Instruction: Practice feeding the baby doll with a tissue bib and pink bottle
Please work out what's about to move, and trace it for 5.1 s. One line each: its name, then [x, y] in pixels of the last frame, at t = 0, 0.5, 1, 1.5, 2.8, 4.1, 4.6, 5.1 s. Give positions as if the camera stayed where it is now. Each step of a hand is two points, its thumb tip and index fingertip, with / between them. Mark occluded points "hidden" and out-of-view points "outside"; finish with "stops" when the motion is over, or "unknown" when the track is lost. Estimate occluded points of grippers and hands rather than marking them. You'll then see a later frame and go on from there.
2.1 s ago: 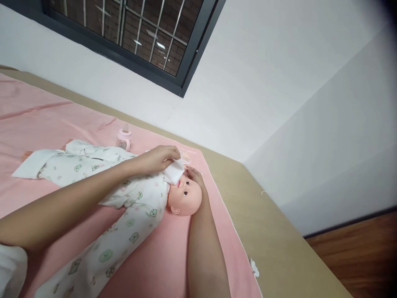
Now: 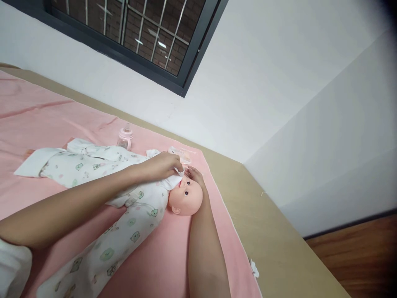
white tissue: [174, 180] [174, 186] [172, 181] [171, 180] [193, 163] [182, 153] stops
pink baby bottle: [125, 137] [125, 137] [125, 137] [125, 137] [125, 137] [125, 136] [126, 137] [139, 127]
clear bottle cap: hidden hidden hidden hidden hidden [202, 172] [202, 174] [208, 150]
left hand: [174, 170]/[180, 176] [172, 175]/[181, 183] [174, 170]/[181, 175] [175, 169]/[180, 173] [128, 116]/[127, 112] [124, 141]/[129, 127] [126, 143]/[130, 131] [139, 132]/[141, 120]
right hand: [187, 166]/[189, 167] [187, 166]/[188, 166] [187, 167]/[188, 167] [188, 167]/[189, 166] [199, 162]/[195, 154] [208, 165]/[206, 160] [198, 174]/[210, 171] [203, 155]/[211, 153]

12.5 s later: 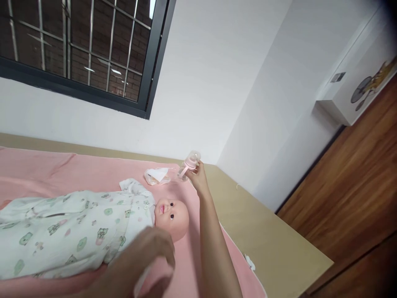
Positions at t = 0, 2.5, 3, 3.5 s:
pink baby bottle: [189, 166] [82, 170] [80, 172] [77, 174]
clear bottle cap: [194, 157] [185, 190] stops
right hand: [184, 170]/[192, 160] [189, 186]/[195, 184] stops

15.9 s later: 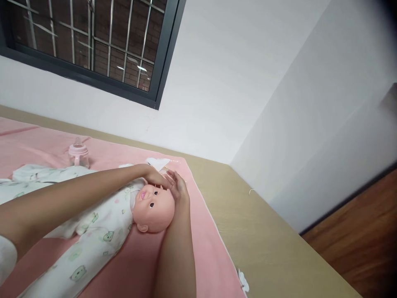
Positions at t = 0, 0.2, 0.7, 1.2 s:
left hand: [169, 189]/[164, 194] [159, 174]/[160, 177] [137, 164]/[140, 165] [126, 159]/[131, 159]
right hand: [174, 171]/[170, 171] [169, 172]/[167, 171] [163, 172]/[162, 169] [172, 165]/[170, 168]

